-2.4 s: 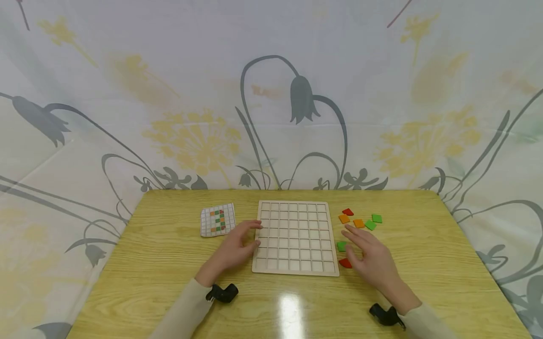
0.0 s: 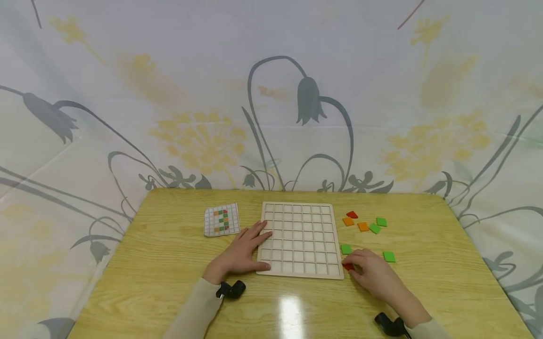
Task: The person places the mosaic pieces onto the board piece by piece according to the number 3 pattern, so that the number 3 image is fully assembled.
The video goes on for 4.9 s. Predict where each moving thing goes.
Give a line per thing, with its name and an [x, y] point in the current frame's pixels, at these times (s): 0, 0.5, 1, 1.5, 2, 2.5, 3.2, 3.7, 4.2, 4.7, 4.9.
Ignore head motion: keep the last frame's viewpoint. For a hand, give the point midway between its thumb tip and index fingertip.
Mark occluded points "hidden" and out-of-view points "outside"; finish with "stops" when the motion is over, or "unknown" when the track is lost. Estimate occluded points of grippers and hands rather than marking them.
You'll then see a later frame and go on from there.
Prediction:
red quarter-circle mosaic tile: [348, 266] [348, 266] [352, 266] [351, 256] [345, 244] [334, 233] [324, 219] [313, 214] [312, 213] stops
right hand: [346, 268] [346, 265] [348, 262] [348, 256] [342, 244] [332, 234] [323, 218] [314, 213] [311, 212] stops

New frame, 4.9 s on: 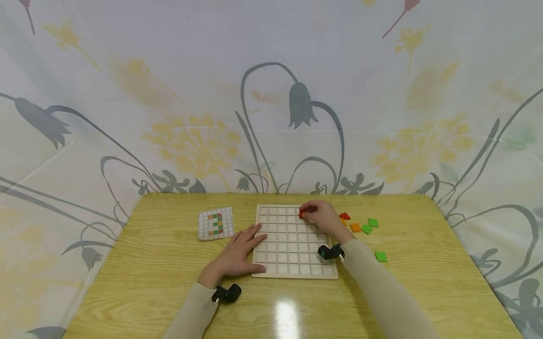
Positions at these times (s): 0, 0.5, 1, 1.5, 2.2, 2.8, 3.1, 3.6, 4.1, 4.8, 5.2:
right hand: [302, 212] [301, 215] [301, 216] [301, 217] [299, 216] [300, 217] [301, 217] [308, 212] [322, 214] [356, 225] [370, 233]

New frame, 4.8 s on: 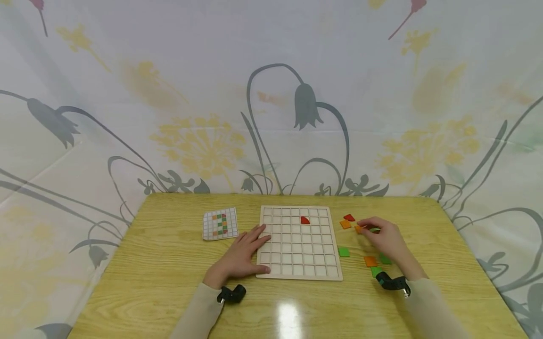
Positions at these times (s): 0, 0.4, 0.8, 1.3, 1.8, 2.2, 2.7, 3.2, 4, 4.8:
green square mosaic tile: [385, 259] [385, 259] [385, 259] [385, 259] [385, 259] [386, 257] [387, 256] [371, 239] [326, 220] [300, 217]
right hand: [360, 226] [374, 235] [382, 248] [383, 253] [383, 256] [383, 256] [383, 256] [368, 239] [326, 221] [300, 218]

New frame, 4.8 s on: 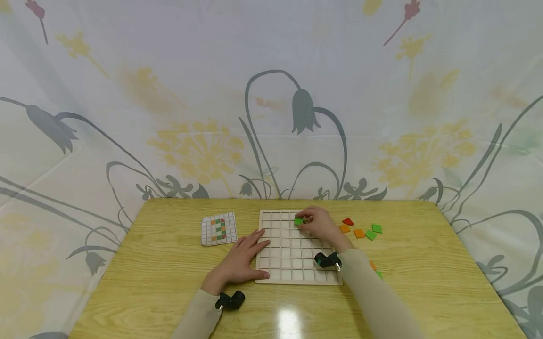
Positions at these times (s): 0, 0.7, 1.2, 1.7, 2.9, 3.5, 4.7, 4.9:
orange square mosaic tile: [359, 234] [359, 234] [359, 234] [359, 234] [359, 234] [359, 234] [357, 229] [349, 227]
right hand: [299, 222] [295, 223] [295, 223] [295, 223] [337, 218] [356, 225] [355, 228] [347, 226]

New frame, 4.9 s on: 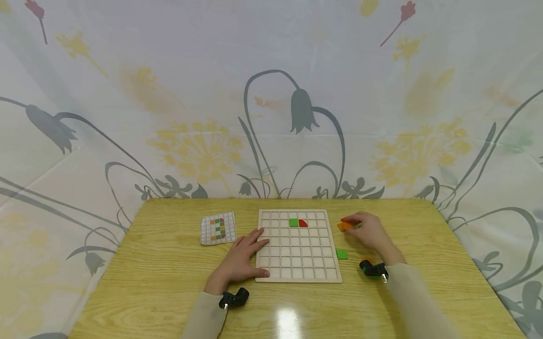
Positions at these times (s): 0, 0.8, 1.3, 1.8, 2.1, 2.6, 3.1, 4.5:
orange square mosaic tile: [347, 225] [297, 221] [282, 221] stops
right hand: [345, 225] [297, 221] [280, 220] [282, 221] [283, 223] [285, 222] [286, 222] [324, 218]

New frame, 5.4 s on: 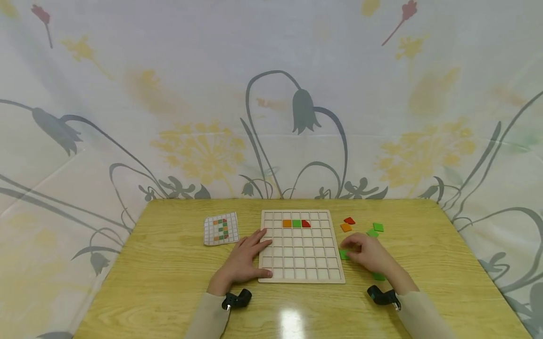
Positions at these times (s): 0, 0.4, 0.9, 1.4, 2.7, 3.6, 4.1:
green square mosaic tile: [344, 254] [344, 254] [344, 254] [345, 255] [342, 248] [319, 237] [312, 232]
right hand: [344, 249] [343, 250] [342, 253] [342, 254] [340, 248] [318, 238] [310, 234]

